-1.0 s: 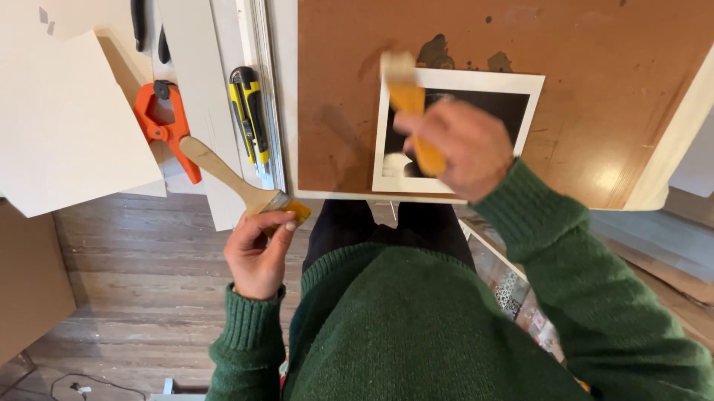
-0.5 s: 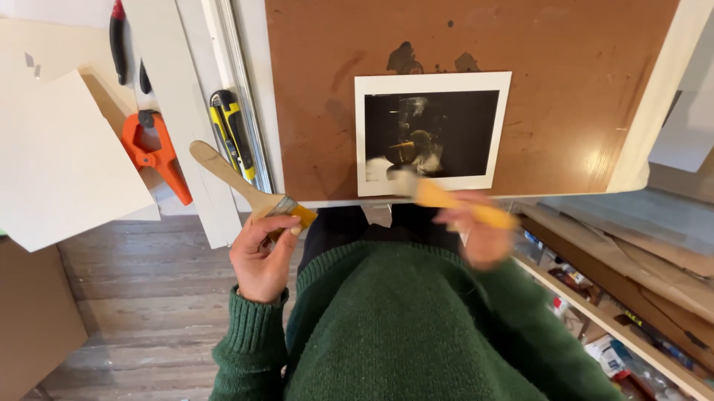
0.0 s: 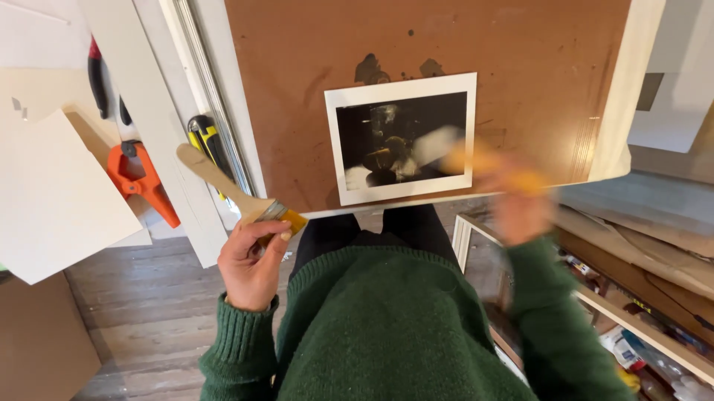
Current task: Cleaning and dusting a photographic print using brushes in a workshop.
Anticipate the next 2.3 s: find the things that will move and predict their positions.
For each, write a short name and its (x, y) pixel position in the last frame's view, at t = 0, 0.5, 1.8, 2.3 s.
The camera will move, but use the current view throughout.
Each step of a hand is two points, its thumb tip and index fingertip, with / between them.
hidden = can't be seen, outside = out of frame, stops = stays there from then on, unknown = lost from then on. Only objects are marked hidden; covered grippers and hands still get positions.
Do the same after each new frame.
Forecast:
wooden-handled brush with amber bristles: (241, 198) (242, 193) (261, 194) (303, 193)
yellow-handled brush with white bristles: (477, 163) (564, 151) (430, 227) (531, 53)
left hand: (284, 235)/(281, 226) (287, 229)/(285, 220) (309, 216)/(305, 208) (350, 217)/(346, 209)
right hand: (522, 180)/(506, 167) (559, 171)/(538, 163) (441, 203)/(426, 205) (519, 118)/(505, 113)

